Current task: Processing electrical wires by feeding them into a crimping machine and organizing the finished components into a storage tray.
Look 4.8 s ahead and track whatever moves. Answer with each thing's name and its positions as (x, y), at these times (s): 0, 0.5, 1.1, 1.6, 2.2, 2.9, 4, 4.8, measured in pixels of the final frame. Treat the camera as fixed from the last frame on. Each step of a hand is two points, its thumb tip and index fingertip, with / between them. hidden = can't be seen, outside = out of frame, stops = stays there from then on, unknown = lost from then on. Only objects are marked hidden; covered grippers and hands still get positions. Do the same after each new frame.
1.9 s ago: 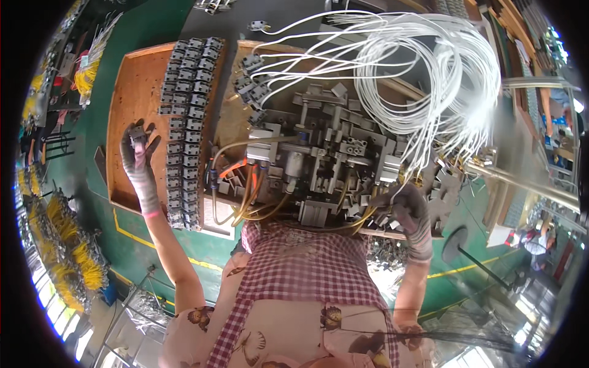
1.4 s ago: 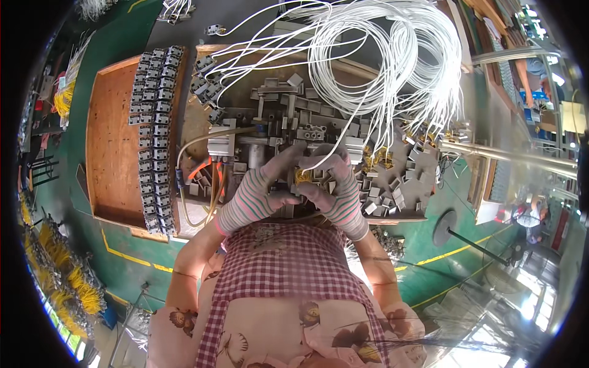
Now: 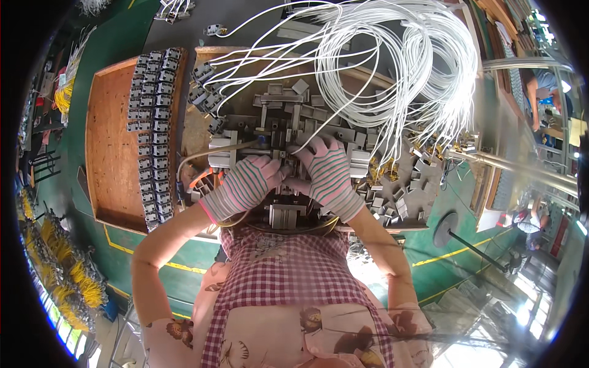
gray connector housing: (286, 166) (288, 168) (245, 118) hidden hidden hidden hidden hidden
white cable with yellow terminal: (310, 138) (308, 139) (277, 87) hidden hidden hidden hidden hidden
gray connector housing: (133, 126) (133, 126) (133, 126) (116, 136) (105, 139) (295, 197) (287, 168) (296, 160)
white cable with yellow terminal: hidden hidden (404, 160) (436, 178) (405, 203) (328, 180) (311, 138) (320, 140)
left hand: (272, 181)/(284, 169) (269, 181)/(284, 167) (248, 117)/(248, 111) (121, 133)/(119, 129) (96, 147)/(104, 132) (303, 229)/(299, 158) (272, 183)/(285, 168) (296, 184)/(297, 147)
right hand: (289, 183)/(292, 148) (396, 165)/(400, 161) (393, 176)/(392, 173) (421, 205)/(418, 186) (385, 215)/(387, 216) (300, 208)/(315, 187) (288, 183)/(293, 147) (393, 164)/(399, 159)

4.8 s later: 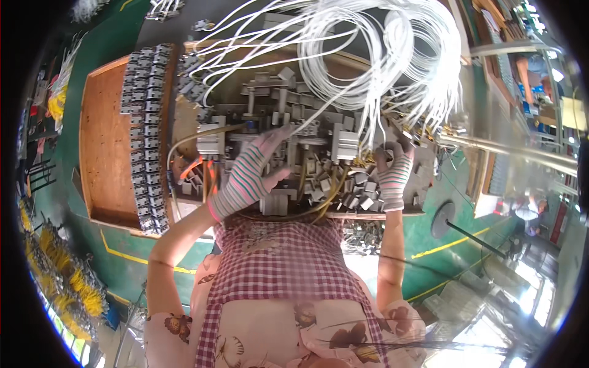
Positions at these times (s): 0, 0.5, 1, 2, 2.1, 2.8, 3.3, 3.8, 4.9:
gray connector housing: (283, 144) (201, 35) (204, 36) (204, 36) (204, 36) (204, 36) (204, 36) hidden hidden
white cable with yellow terminal: (306, 123) (233, 24) hidden hidden hidden hidden hidden hidden hidden
gray connector housing: (125, 108) (125, 115) (125, 119) (278, 180) (276, 180) (277, 155) (274, 156) (278, 145) hidden
white cable with yellow terminal: (383, 136) (372, 148) (370, 155) (303, 156) (303, 156) (289, 115) (290, 115) (289, 114) hidden
gray connector housing: hidden hidden hidden (124, 113) (124, 113) (124, 113) (124, 113) (124, 113) (114, 130)
white cable with yellow terminal: hidden hidden hidden hidden hidden hidden hidden (371, 134) (369, 153)
left hand: (284, 169)/(283, 131) (180, 42)/(180, 25) (125, 114)/(124, 112) (271, 198)/(281, 150) (272, 199)/(280, 153) (265, 173)/(271, 151) (254, 171)/(268, 157) (282, 154)/(280, 132) (120, 135)/(117, 107)
right hand: (383, 148)/(388, 142) (348, 199)/(347, 187) (365, 198)/(369, 176) (280, 196)/(288, 164) (280, 197)/(288, 165) (278, 169)/(280, 134) (278, 163)/(282, 135) (366, 152)/(369, 147) (369, 186)/(368, 180)

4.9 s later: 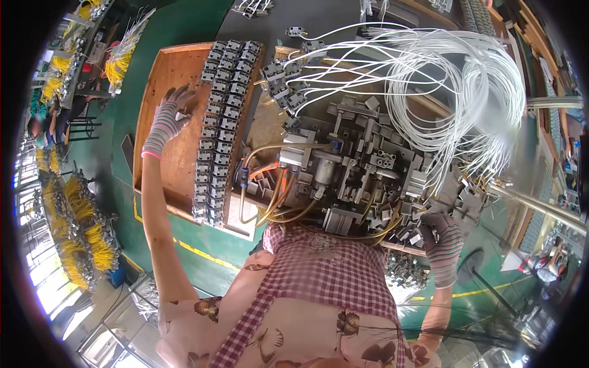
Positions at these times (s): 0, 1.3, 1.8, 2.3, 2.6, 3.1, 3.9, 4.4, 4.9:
gray connector housing: (184, 109) (352, 203) (349, 207) (346, 205) (350, 205) (354, 177) (357, 174) hidden hidden
white cable with yellow terminal: (433, 195) (389, 189) (385, 191) (378, 184) (379, 185) (373, 149) (377, 155) hidden hidden
gray connector housing: hidden (213, 76) (213, 76) (213, 76) (213, 76) (213, 76) (213, 76) (203, 80) (198, 82)
white cable with yellow terminal: hidden hidden hidden hidden hidden hidden (438, 179) (457, 196) (437, 196)
left hand: (187, 115)/(189, 87) (348, 227)/(356, 170) (338, 231)/(360, 193) (341, 230)/(351, 175) (350, 225)/(347, 173) (337, 195)/(351, 172) (352, 193)/(364, 161) (239, 70)/(240, 56) (200, 78)/(195, 78)
right hand: (425, 225)/(426, 220) (360, 217)/(377, 192) (356, 216)/(368, 193) (355, 211)/(363, 189) (348, 229)/(357, 193) (348, 191)/(358, 159) (429, 193)/(435, 185) (445, 219)/(448, 210) (405, 221)/(405, 211)

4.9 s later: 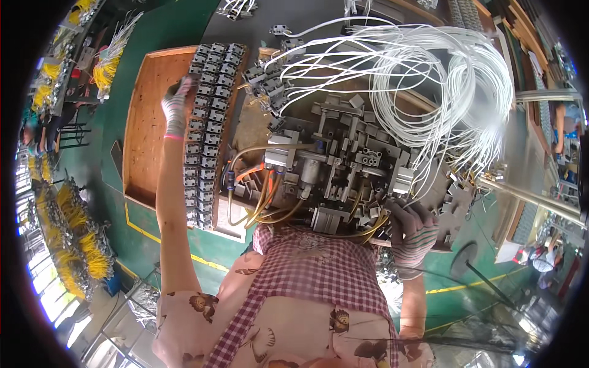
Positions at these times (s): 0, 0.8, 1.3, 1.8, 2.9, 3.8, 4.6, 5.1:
gray connector housing: (185, 85) (343, 199) (341, 202) (341, 180) (333, 177) (360, 152) (294, 127) (294, 127)
white cable with yellow terminal: (425, 191) (377, 186) (378, 190) (370, 160) (364, 151) (388, 133) (325, 114) (325, 114)
gray connector housing: hidden (204, 68) (204, 68) (204, 68) (204, 68) (204, 68) (166, 86) (343, 207)
white cable with yellow terminal: hidden hidden hidden hidden hidden (434, 210) (446, 226) (381, 199)
left hand: (187, 81)/(182, 81) (349, 233)/(354, 168) (338, 229)/(347, 174) (341, 194)/(338, 166) (312, 187)/(327, 177) (363, 149)/(354, 139) (171, 79)/(175, 73) (332, 227)/(354, 177)
right hand: (393, 217)/(393, 207) (346, 214)/(363, 192) (348, 214)/(362, 195) (339, 201)/(351, 163) (348, 186)/(357, 163) (408, 257)/(411, 236) (447, 251)/(431, 234) (350, 217)/(366, 198)

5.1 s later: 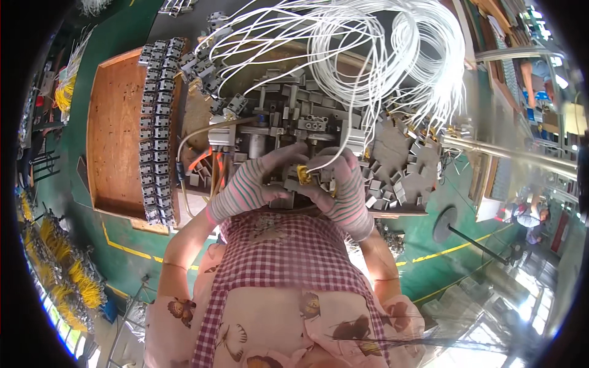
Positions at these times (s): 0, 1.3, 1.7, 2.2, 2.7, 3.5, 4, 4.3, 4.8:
gray connector housing: (292, 176) (293, 152) (288, 150) (285, 150) (291, 145) hidden hidden hidden hidden
white cable with yellow terminal: (330, 162) (317, 126) (311, 118) (306, 119) (315, 120) hidden hidden hidden hidden
gray connector housing: (144, 61) (144, 61) (144, 61) (144, 61) (144, 61) (133, 78) (117, 87) (256, 171) (291, 175)
white cable with yellow terminal: hidden hidden hidden hidden (377, 126) (377, 152) (381, 161) (333, 162) (320, 153)
left hand: (287, 200)/(300, 145) (296, 164)/(289, 136) (271, 163)/(283, 152) (270, 161)/(279, 151) (279, 164)/(288, 133) (135, 70)/(134, 69) (118, 79)/(117, 75) (252, 184)/(248, 138) (292, 202)/(292, 150)
right hand: (303, 186)/(314, 163) (296, 177)/(297, 136) (289, 165)/(293, 131) (287, 161)/(292, 129) (369, 150)/(374, 139) (364, 195)/(362, 177) (365, 195)/(375, 179) (312, 199)/(322, 168) (298, 188)/(306, 158)

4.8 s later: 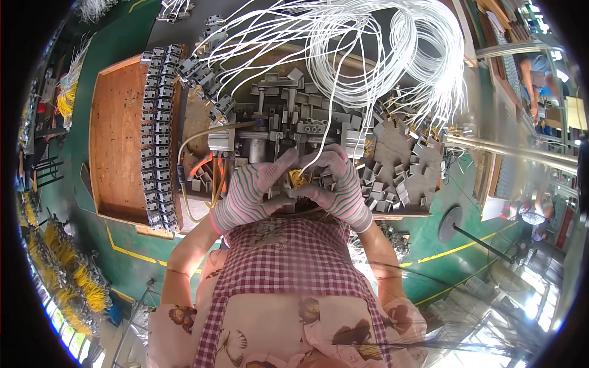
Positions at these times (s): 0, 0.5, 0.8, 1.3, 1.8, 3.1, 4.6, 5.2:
gray connector housing: (290, 179) (290, 157) (285, 155) (284, 151) (271, 140) hidden hidden hidden
white cable with yellow terminal: (317, 157) (306, 124) (301, 118) (305, 120) (294, 111) hidden hidden hidden
gray connector housing: (146, 58) (146, 58) (146, 58) (146, 58) (146, 58) (276, 173) (280, 176) (282, 179)
white cable with yellow terminal: hidden hidden hidden (360, 151) (374, 151) (325, 160) (310, 154) (315, 159)
left hand: (291, 207)/(289, 154) (280, 169)/(275, 140) (267, 170)/(282, 153) (273, 161)/(280, 136) (274, 136)/(269, 127) (278, 203)/(275, 141) (282, 204)/(276, 146) (289, 201)/(282, 158)
right hand: (297, 193)/(303, 163) (291, 175)/(293, 136) (286, 166)/(289, 130) (350, 174)/(355, 157) (360, 191)/(365, 178) (301, 201)/(313, 166) (285, 183)/(292, 157) (288, 192)/(296, 162)

